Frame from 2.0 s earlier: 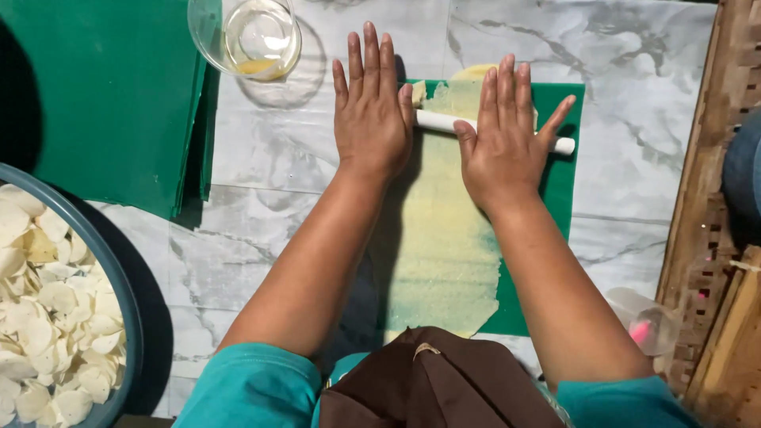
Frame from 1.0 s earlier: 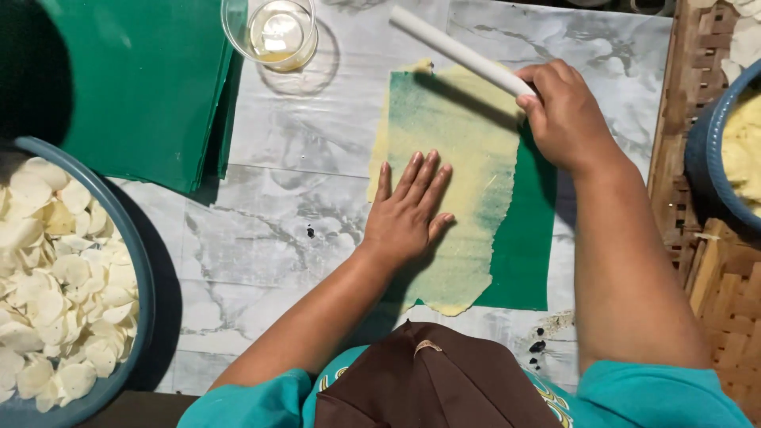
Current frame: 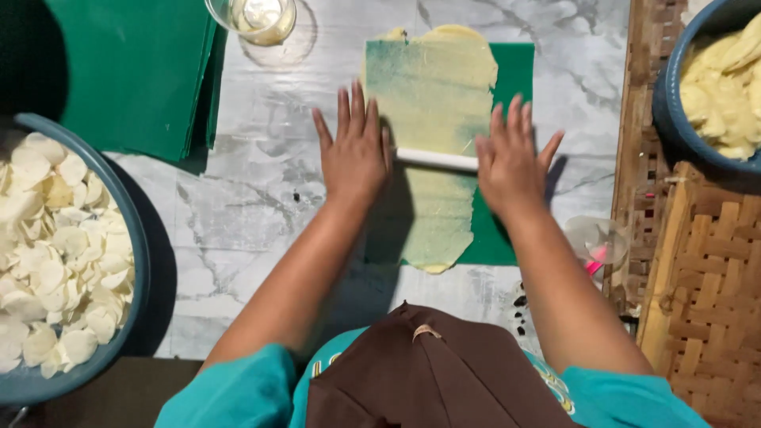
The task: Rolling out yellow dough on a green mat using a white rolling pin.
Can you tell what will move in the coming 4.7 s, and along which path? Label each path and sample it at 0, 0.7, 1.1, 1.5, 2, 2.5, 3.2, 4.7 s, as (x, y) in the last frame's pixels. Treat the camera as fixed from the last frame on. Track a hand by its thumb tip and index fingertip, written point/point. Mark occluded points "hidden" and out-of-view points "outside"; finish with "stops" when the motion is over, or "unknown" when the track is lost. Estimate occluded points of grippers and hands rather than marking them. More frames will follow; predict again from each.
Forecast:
white rolling pin: (435, 159) (438, 193) (436, 227) (437, 262) (434, 286) (434, 181) (426, 191) (432, 275)
left hand: (388, 134)/(372, 103) (396, 130)/(376, 81) (397, 207)/(386, 165) (391, 273)/(389, 237) (372, 285)/(382, 271) (397, 184)/(379, 147) (385, 147)/(369, 107) (418, 281)/(436, 262)
right hand: (477, 144)/(498, 111) (485, 139)/(512, 103) (472, 212)/(483, 174) (471, 275)/(475, 242) (491, 291)/(479, 274) (448, 184)/(474, 142) (466, 165)/(483, 129) (565, 254)/(600, 214)

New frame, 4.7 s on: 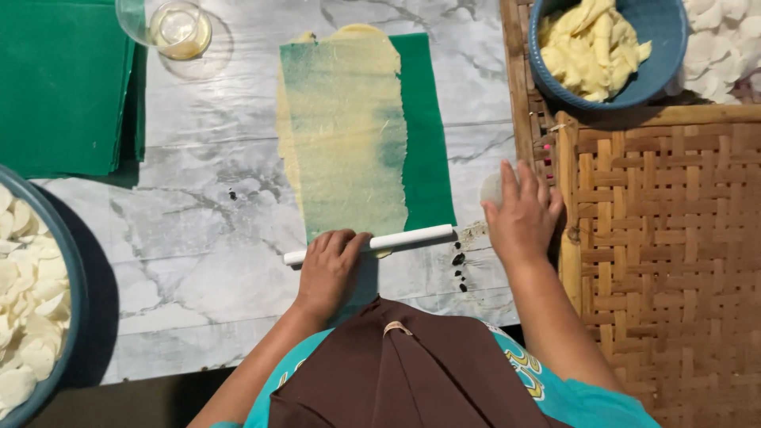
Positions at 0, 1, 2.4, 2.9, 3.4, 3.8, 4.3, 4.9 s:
white rolling pin: (370, 245) (336, 196) (340, 187) (341, 186) (338, 184) (345, 176) (364, 178) (362, 162)
small lump of yellow dough: hidden (626, 4) (525, 45) (427, 148) (428, 136) (417, 145) (433, 161) (433, 161)
small clear plastic cup with white powder: (496, 190) (496, 190) (496, 190) (496, 190) (496, 190) (496, 190) (496, 190) (524, 268)
left hand: (358, 253)/(371, 232) (330, 212)/(338, 205) (330, 205)/(337, 200) (329, 205)/(340, 199) (330, 204)/(340, 197) (333, 195)/(340, 188) (356, 190)/(356, 179) (366, 188)/(354, 170)
right hand: (484, 207)/(500, 164) (643, 6)/(646, 13) (530, 54)/(540, 34) (431, 184)/(431, 137) (415, 150)/(431, 131) (391, 169)/(434, 133) (440, 189)/(459, 147) (500, 276)/(506, 275)

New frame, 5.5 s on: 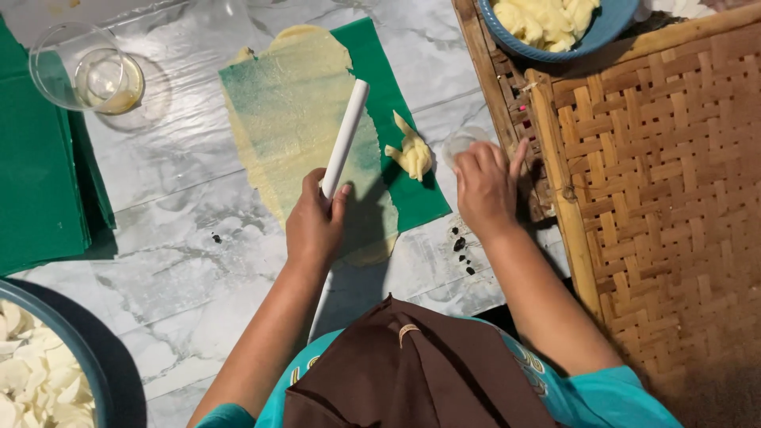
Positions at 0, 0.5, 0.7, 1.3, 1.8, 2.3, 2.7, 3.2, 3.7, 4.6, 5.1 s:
white rolling pin: (335, 166) (308, 167) (308, 163) (340, 163) (374, 146) (375, 147) (381, 154) (377, 142) (374, 140) (389, 152) (385, 149)
small lump of yellow dough: (411, 152) (411, 152) (407, 148) (397, 141) (392, 141) (398, 142) stops
small clear plastic cup with white powder: (468, 149) (450, 60) stops
left hand: (347, 191)/(329, 176) (319, 191)/(303, 181) (317, 190)/(301, 180) (343, 181)/(336, 158) (365, 127)/(335, 100) (360, 129)/(332, 99) (366, 161)/(366, 144) (356, 127)/(326, 98) (350, 117)/(321, 87) (350, 136)/(321, 102) (340, 128)/(312, 95)
right hand: (455, 166)/(461, 164) (418, 132)/(444, 91) (398, 167)/(412, 134) (425, 139)/(424, 118) (392, 131)/(394, 89) (399, 136)/(401, 92) (436, 141)/(411, 121) (403, 130)/(411, 87) (397, 124)/(404, 81) (413, 127)/(421, 88) (406, 123)/(412, 85)

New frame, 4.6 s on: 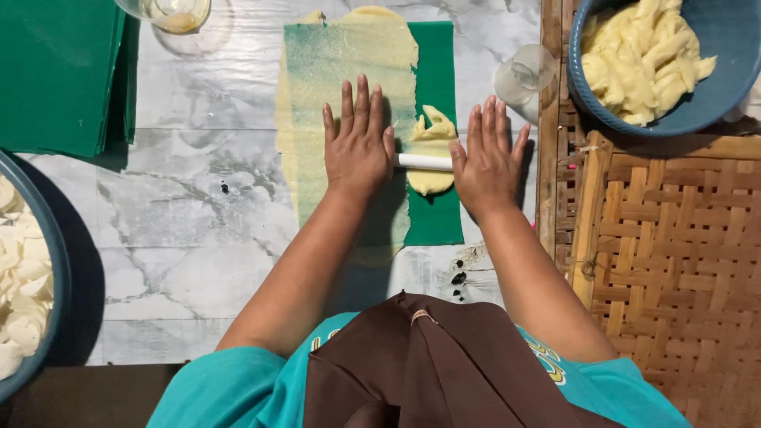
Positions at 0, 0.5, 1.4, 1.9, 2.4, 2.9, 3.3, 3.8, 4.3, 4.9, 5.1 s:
white rolling pin: (421, 162) (418, 157) (415, 177) (419, 199) (415, 187) (416, 199) (413, 200) (413, 197) (415, 233) (414, 238) (415, 206)
left hand: (389, 132)/(372, 88) (381, 121)/(366, 79) (379, 145)/(363, 104) (384, 196)/(371, 158) (377, 167)/(364, 125) (374, 197)/(379, 188) (385, 187)/(376, 150) (380, 164)/(364, 126) (379, 236)/(369, 196) (380, 248)/(373, 207) (384, 189)/(370, 153)
right hand: (454, 145)/(477, 109) (449, 139)/(469, 103) (444, 154)/(465, 116) (443, 210)/(464, 168) (447, 174)/(463, 137) (466, 209)/(454, 191) (443, 194)/(467, 158) (447, 167)/(464, 132) (443, 239)/(465, 202) (441, 253)/(464, 212) (444, 194)/(466, 155)

